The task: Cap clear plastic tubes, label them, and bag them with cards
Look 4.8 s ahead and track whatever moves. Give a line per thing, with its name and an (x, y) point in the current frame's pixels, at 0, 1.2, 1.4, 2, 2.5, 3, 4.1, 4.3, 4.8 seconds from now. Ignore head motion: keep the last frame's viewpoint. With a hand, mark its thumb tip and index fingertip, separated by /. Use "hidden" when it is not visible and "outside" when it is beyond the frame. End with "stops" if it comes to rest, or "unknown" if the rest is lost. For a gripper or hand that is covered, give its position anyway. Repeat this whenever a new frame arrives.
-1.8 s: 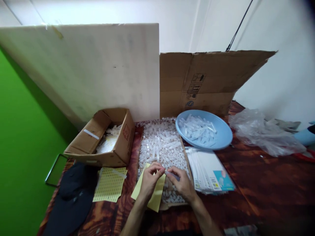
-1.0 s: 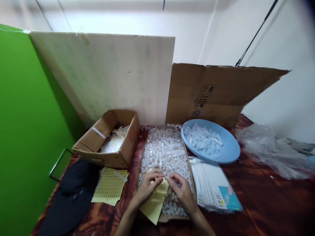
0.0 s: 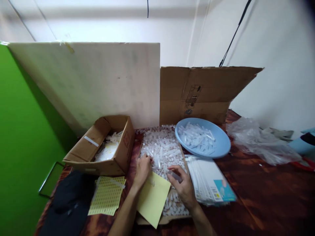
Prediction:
clear plastic tube: (174, 176) (171, 174) (164, 176) (170, 179) (167, 175) (164, 175) hidden hidden hidden
small white cap: hidden (154, 170) (155, 174) (164, 179) (162, 176) hidden hidden hidden hidden
left hand: (151, 161)/(152, 162) (154, 172)/(154, 168) (152, 178)/(155, 174) (162, 181)/(164, 177) (162, 181)/(164, 175) (160, 177)/(159, 169) (155, 158)/(157, 157) (154, 167)/(157, 163) (177, 191)/(182, 190)
right hand: (169, 174)/(168, 170) (169, 176)/(164, 171) (166, 179)/(160, 176) (168, 178)/(170, 177) (169, 170)/(169, 169) (167, 173)/(168, 173) (193, 139)/(194, 139) (202, 149)/(203, 147) (199, 151)/(198, 151)

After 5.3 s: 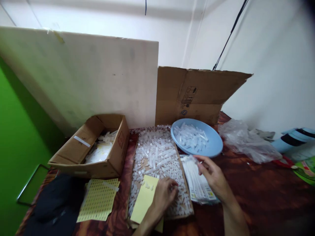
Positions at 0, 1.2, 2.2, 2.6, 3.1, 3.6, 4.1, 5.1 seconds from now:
clear plastic tube: (196, 161) (169, 184) (181, 171) (172, 176) (159, 176) (160, 174) (156, 183) hidden
small white cap: hidden hidden hidden (155, 168) (154, 175) (156, 173) hidden hidden
left hand: (176, 189)/(178, 186) (161, 181)/(161, 183) (162, 179)/(161, 177) (156, 169)/(156, 167) (154, 175)/(152, 173) (155, 174)/(157, 171) (139, 172)/(140, 169) (132, 170)/(135, 167)
right hand: (198, 164)/(194, 158) (168, 182)/(168, 186) (176, 169)/(174, 167) (169, 175)/(167, 174) (160, 176)/(157, 177) (161, 172)/(162, 173) (155, 174)/(154, 181) unknown

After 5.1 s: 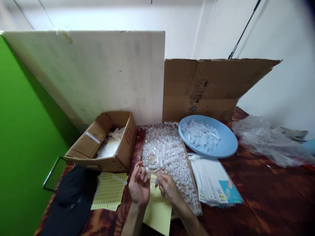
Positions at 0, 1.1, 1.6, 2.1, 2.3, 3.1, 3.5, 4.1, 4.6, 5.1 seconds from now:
clear plastic tube: hidden hidden hidden hidden (216, 161) (198, 165) (172, 173) (166, 171) (165, 165) (170, 156)
small white cap: hidden hidden hidden hidden hidden hidden (164, 170) (157, 168) hidden hidden
left hand: (138, 166)/(141, 163) (162, 229)/(172, 223) unknown

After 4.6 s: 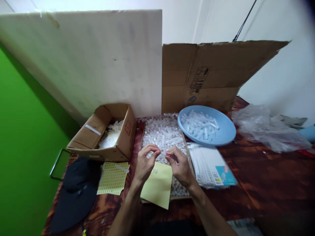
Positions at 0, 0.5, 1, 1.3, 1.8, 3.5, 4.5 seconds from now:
clear plastic tube: (164, 154) (169, 145) (172, 152) (164, 155) (169, 154) hidden hidden
small white cap: hidden hidden (155, 145) (158, 152) (166, 153) hidden hidden
left hand: (160, 151)/(160, 155) (154, 146)/(155, 148) (155, 147)/(156, 145) (160, 153)/(159, 151) (164, 155)/(166, 153) (153, 153)/(154, 151) (168, 160)/(167, 160)
right hand: (167, 156)/(166, 157) (168, 146)/(166, 143) (170, 153)/(168, 151) (164, 156)/(162, 155) (171, 149)/(170, 153) unknown

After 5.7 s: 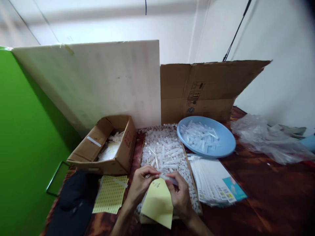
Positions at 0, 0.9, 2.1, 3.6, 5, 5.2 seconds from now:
yellow sticker sheet: (158, 202) (158, 202) (158, 202) (158, 202) (149, 184) (153, 177)
clear plastic tube: (168, 178) (208, 171) (176, 167) (160, 184) (188, 173) (179, 173)
left hand: (160, 176)/(159, 177) (177, 170)/(178, 167) (158, 168)/(157, 176) (144, 166)/(147, 163) (142, 178)/(141, 176) (140, 170)/(138, 168)
right hand: (167, 181)/(166, 180) (202, 168)/(200, 167) (176, 168)/(174, 165) (159, 184)/(160, 185) (180, 170)/(180, 170) (173, 172)/(172, 166)

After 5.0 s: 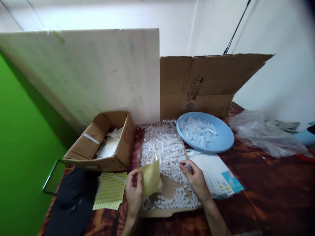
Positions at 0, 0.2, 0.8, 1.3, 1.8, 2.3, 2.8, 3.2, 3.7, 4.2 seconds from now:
yellow sticker sheet: (150, 179) (153, 172) (159, 175) (168, 169) (168, 172) (167, 174) (165, 176) (167, 173) stops
clear plastic tube: (188, 168) (180, 169) (178, 169) (177, 174) (176, 179) (174, 182) (172, 184) (175, 180) stops
left hand: (142, 174)/(142, 172) (140, 166)/(139, 163) (148, 172)/(144, 163) (164, 176)/(165, 168) (160, 182)/(162, 175) (158, 181)/(162, 180) (158, 180)/(160, 181) (157, 180)/(160, 180) (159, 180)/(161, 179) (158, 179)/(162, 178)
right hand: (181, 165)/(181, 165) (174, 167)/(172, 161) (169, 167)/(170, 171) (169, 170)/(172, 178) (164, 177)/(164, 177) (162, 179)/(166, 189) (161, 182)/(159, 184) (164, 179)/(167, 187) (163, 179)/(164, 185) (164, 177)/(164, 184)

